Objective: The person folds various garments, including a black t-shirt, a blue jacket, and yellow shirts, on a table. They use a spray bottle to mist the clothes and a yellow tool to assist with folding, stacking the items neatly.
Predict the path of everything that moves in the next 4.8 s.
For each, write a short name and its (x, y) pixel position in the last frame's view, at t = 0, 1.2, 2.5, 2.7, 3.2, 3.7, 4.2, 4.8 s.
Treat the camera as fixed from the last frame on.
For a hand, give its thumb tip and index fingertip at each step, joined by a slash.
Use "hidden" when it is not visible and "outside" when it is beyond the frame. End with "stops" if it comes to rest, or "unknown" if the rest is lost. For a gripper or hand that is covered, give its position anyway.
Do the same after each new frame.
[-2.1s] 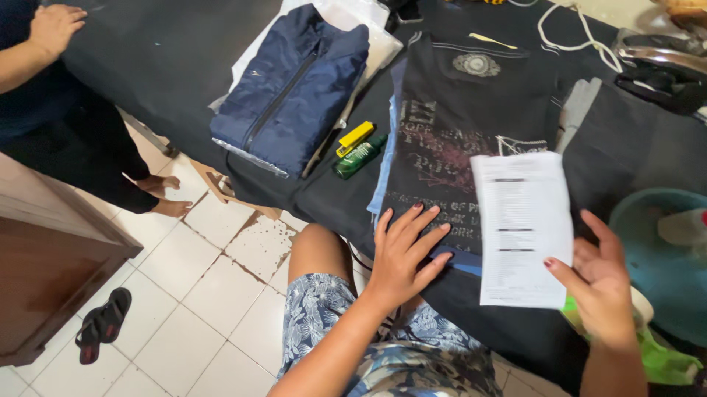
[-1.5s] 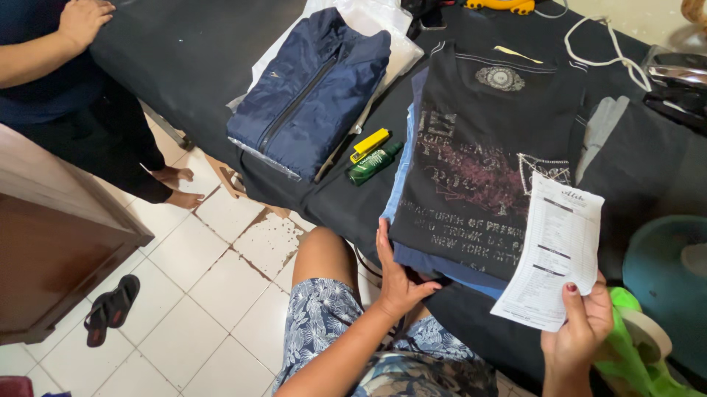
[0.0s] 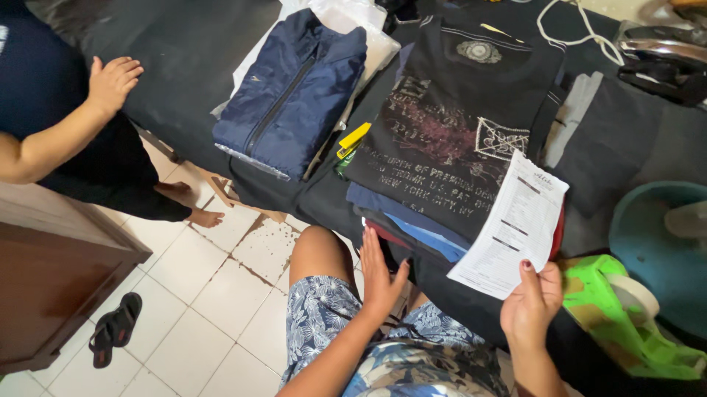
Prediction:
white paper receipt: (515, 229) (482, 279) (535, 232) (535, 239) (540, 241) (524, 224) (525, 220) (544, 227)
dark gray cloth with light gray edge: (621, 149) (621, 149) (621, 149) (621, 149) (612, 139) (602, 145) (615, 114) (599, 140)
left hand: (406, 262)/(372, 231) (468, 308)/(470, 309) (474, 318)/(484, 309) (465, 317)/(475, 308) (512, 328)/(523, 315) (542, 282)/(529, 242) (537, 284)/(531, 238) (545, 279)/(557, 241)
right hand: (529, 264)/(533, 260) (536, 333)/(559, 311) (558, 212)/(556, 200) (561, 214)/(565, 210) (554, 186)/(571, 166) (547, 180)/(562, 163) (577, 132)/(591, 127) (550, 195)/(563, 178)

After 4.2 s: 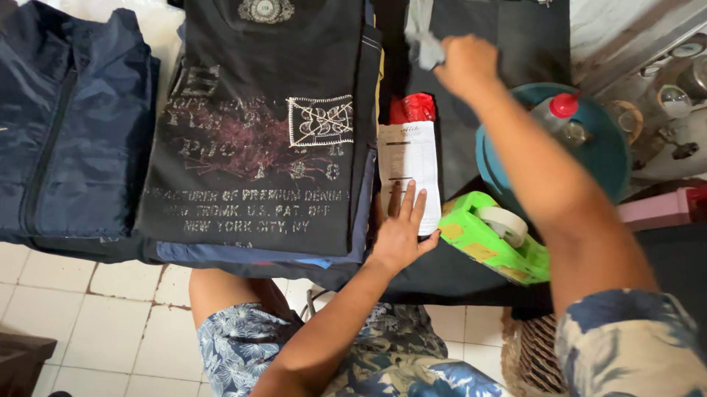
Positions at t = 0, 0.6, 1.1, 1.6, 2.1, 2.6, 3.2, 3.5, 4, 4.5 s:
white paper receipt: (409, 176) (424, 182) (413, 206) stops
green spray bottle: hidden hidden (196, 176) (196, 176) (191, 131) (176, 161) (182, 305) (314, 311) (332, 303) (349, 305)
dark gray cloth with light gray edge: (458, 39) (451, 73) (455, 90) stops
left hand: (438, 233)/(420, 191) (444, 222)/(443, 185) (370, 293)/(382, 268) (201, 196)/(160, 177) (204, 156)/(163, 134) (192, 179)/(154, 169) (193, 334)/(164, 322) (328, 340)/(295, 306) (350, 342)/(312, 310) (367, 364)/(337, 333)
right hand: (433, 64)/(445, 55) (426, 140)/(433, 119) (390, 265)/(393, 243) (324, 304)/(318, 292) (318, 302)/(313, 295) (314, 317)/(311, 308) (305, 333)/(289, 317) (303, 330)/(321, 253) (335, 301)/(328, 240) (365, 281)/(345, 236)

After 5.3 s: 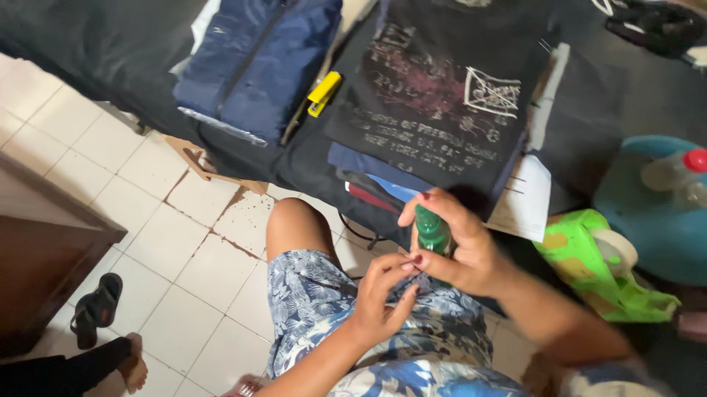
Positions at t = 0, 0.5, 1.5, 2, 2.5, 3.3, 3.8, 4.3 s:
green spray bottle: (432, 232) (319, 53) (318, 48) (380, 25) (559, 126) (527, 111) (535, 113) (536, 201)
left hand: (415, 288)/(411, 269) (373, 280)/(371, 263) (370, 269)/(372, 254) (366, 276)/(369, 261) (425, 286)/(434, 268) (490, 217)/(484, 176) (496, 219)/(487, 174) (464, 229)/(490, 174)
right hand: (414, 260)/(419, 194) (303, 70)/(277, 29) (298, 46)/(291, 9) outside (531, 112)/(552, 70) (504, 108)/(531, 73) (509, 109)/(539, 73) (528, 185)/(569, 160)

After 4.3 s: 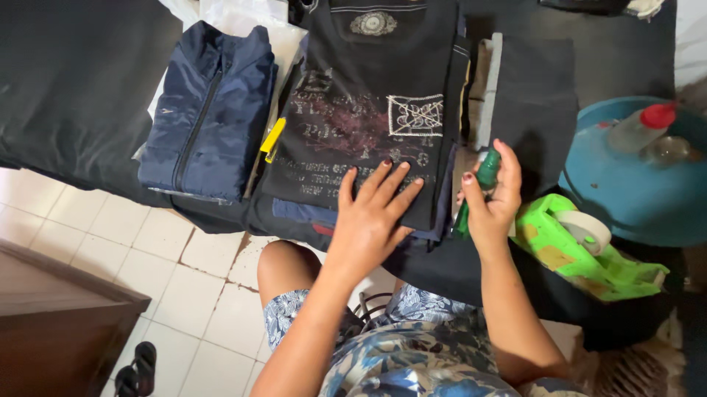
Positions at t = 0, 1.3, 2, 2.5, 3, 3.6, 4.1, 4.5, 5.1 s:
green spray bottle: (476, 190) (469, 213) (478, 224) (472, 248) (456, 241) (458, 190) (374, 122) (380, 131) (406, 147)
black printed t-shirt: (370, 114) (359, 109) (368, 112) (373, 121) (359, 152) (350, 146) (348, 155) (345, 158) (357, 159)
left hand: (413, 235)/(417, 180) (323, 162)/(349, 157) (367, 187)/(376, 171) (429, 233)/(438, 200) (380, 260)/(382, 243) (293, 236)/(292, 226) (297, 243)/(304, 240) (298, 242)/(306, 236) (305, 245)/(311, 240)
right hand: (466, 176)/(495, 143) (449, 201)/(467, 168) (464, 207)/(486, 168) (464, 226)/(462, 172) (450, 215)/(433, 182) (438, 178)/(456, 127) (356, 133)/(343, 90) (367, 141)/(356, 104) (391, 160)/(383, 126)

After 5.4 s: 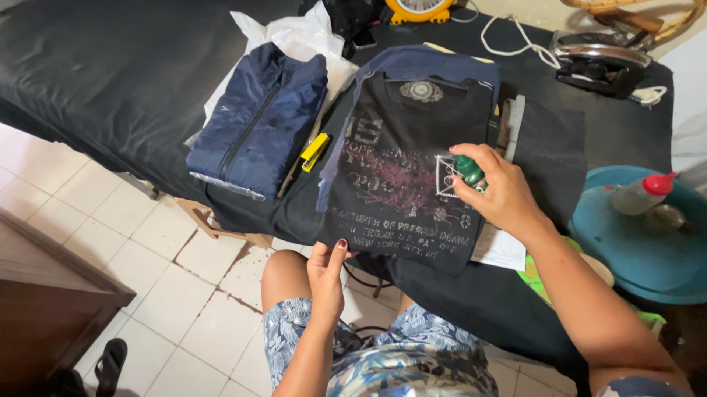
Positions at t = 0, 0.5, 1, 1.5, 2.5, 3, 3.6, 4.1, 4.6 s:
green spray bottle: (471, 172) (504, 168) (512, 160) (526, 171) (494, 250) (497, 236) stops
black printed t-shirt: (407, 171) (412, 175) (411, 172) (413, 171) (410, 167) (411, 169) (408, 200) (391, 197) (383, 209)
left hand: (343, 244)/(346, 249) (343, 246)/(345, 243) (343, 248)/(345, 245) (344, 250)/(344, 238) (337, 236)/(352, 236) (343, 241)/(360, 236) (339, 214)/(358, 222) (331, 205)/(340, 187) (327, 233)/(338, 211)
right hand: (452, 181)/(453, 150) (483, 172)/(491, 140) (495, 164)/(503, 136) (503, 169)/(518, 133) (491, 240)/(496, 229) (459, 259)/(455, 249) (469, 248)/(457, 214) (450, 201)/(443, 185) (452, 232)/(439, 202)

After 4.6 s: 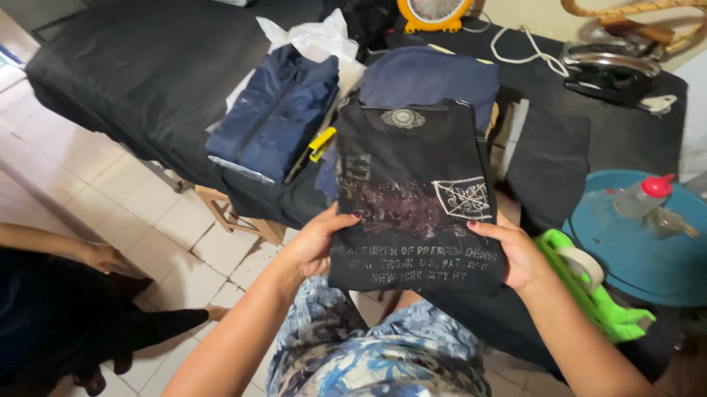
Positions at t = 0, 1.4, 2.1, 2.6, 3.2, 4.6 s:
green spray bottle: (517, 238) (517, 238) (517, 238) (517, 238) (529, 243) (534, 184)
black printed t-shirt: (411, 198) (302, 112) (293, 115) stops
left hand: (358, 214)/(369, 198) (261, 128)/(261, 114) (331, 132)/(311, 104) (339, 204)/(333, 180) (346, 217)/(341, 216) (460, 161)/(445, 127)
right hand: (474, 228)/(463, 201) (322, 141)/(328, 122) (399, 203)/(384, 169) (568, 320)/(558, 310) (495, 271)/(504, 247) (562, 202)/(527, 173)

